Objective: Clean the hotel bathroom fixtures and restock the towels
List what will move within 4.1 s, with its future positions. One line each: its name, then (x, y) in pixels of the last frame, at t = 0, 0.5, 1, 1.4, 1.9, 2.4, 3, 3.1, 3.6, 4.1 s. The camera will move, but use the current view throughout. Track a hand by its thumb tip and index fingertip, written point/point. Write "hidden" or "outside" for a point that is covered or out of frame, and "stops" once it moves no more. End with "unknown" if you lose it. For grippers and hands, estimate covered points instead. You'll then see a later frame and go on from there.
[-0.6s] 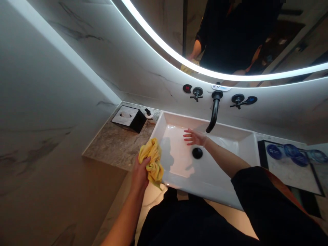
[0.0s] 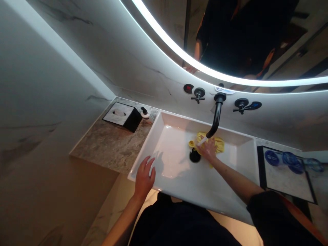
yellow cleaning cloth: (208, 143) (204, 142) (200, 140) (222, 146) (170, 139) (181, 146) (225, 165) (230, 168) (240, 160) (236, 167)
left hand: (153, 167)/(155, 159) (153, 165)/(153, 160) (154, 165)/(155, 161) (154, 167)/(157, 164) (154, 169)/(157, 165) (178, 193)/(183, 191) (212, 140)/(211, 144) (211, 137)/(212, 142) (216, 167)/(215, 169) (188, 183)/(191, 184)

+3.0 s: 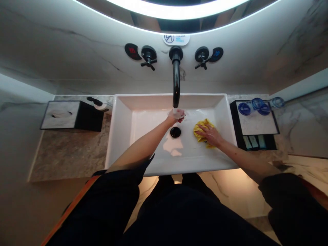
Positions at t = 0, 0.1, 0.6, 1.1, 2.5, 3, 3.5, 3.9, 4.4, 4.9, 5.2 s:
yellow cleaning cloth: (204, 132) (209, 133) (215, 122) (213, 130) (210, 132) (209, 133) (209, 134) (205, 132) (158, 117) (145, 140) (149, 126)
left hand: (184, 112)/(184, 116) (183, 109)/(184, 114) (195, 137)/(195, 139) (171, 161)/(176, 160) (184, 107)/(182, 109) (184, 143)/(184, 146) (191, 134)/(188, 136) (170, 134)/(169, 133) (123, 158)/(128, 157) stops
right hand: (205, 135)/(196, 132) (211, 134)/(201, 129) (216, 122)/(216, 112) (215, 133)/(211, 123) (210, 135)/(207, 125) (209, 135)/(206, 126) (209, 135)/(205, 126) (202, 135)/(199, 125) (153, 122)/(148, 116) (142, 149)/(134, 148) (151, 132)/(142, 136)

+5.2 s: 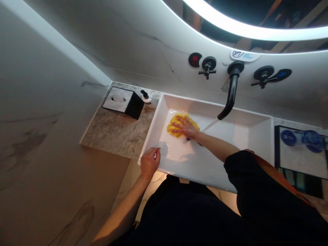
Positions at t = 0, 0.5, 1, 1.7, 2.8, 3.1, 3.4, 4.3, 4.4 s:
yellow cleaning cloth: (181, 126) (232, 148) (194, 156) (190, 165) (229, 126) (190, 119) (175, 130) (175, 134) (175, 129)
left hand: (158, 151)/(161, 150) (160, 150)/(161, 149) (161, 151)/(162, 149) (164, 149)/(164, 149) (179, 143)/(180, 142) (163, 148)/(165, 148) stops
right hand: (181, 132)/(173, 133) (228, 155)/(221, 150) (193, 163)/(183, 162) (190, 175)/(182, 173) (218, 129)/(213, 124) (181, 122)/(179, 117) (166, 136)/(163, 128) (166, 139)/(163, 132) (166, 136)/(163, 128)

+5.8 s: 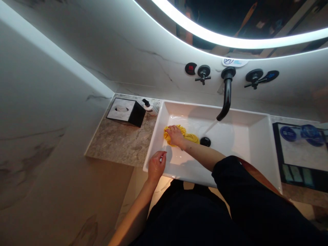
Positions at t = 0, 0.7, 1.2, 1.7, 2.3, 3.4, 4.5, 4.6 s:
yellow cleaning cloth: (177, 135) (175, 135) (177, 143) (180, 136) (223, 142) (198, 123) (182, 133) (182, 126)
right hand: (170, 137)/(166, 130) (162, 137)/(163, 130) (166, 152)/(161, 143) (174, 146)/(169, 141) (216, 149)/(212, 142) (200, 131)/(194, 128) (181, 138)/(175, 137) (181, 130)/(175, 130)

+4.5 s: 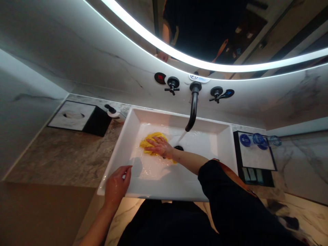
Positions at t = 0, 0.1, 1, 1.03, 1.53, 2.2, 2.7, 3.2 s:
yellow cleaning cloth: (155, 145) (154, 137) (217, 140) (218, 142) (207, 176) (157, 140) (158, 137) (159, 133)
right hand: (153, 151)/(146, 149) (154, 142)/(146, 141) (219, 145)/(215, 145) (219, 148)/(215, 148) (208, 182)/(204, 178) (155, 146)/(150, 144) unknown

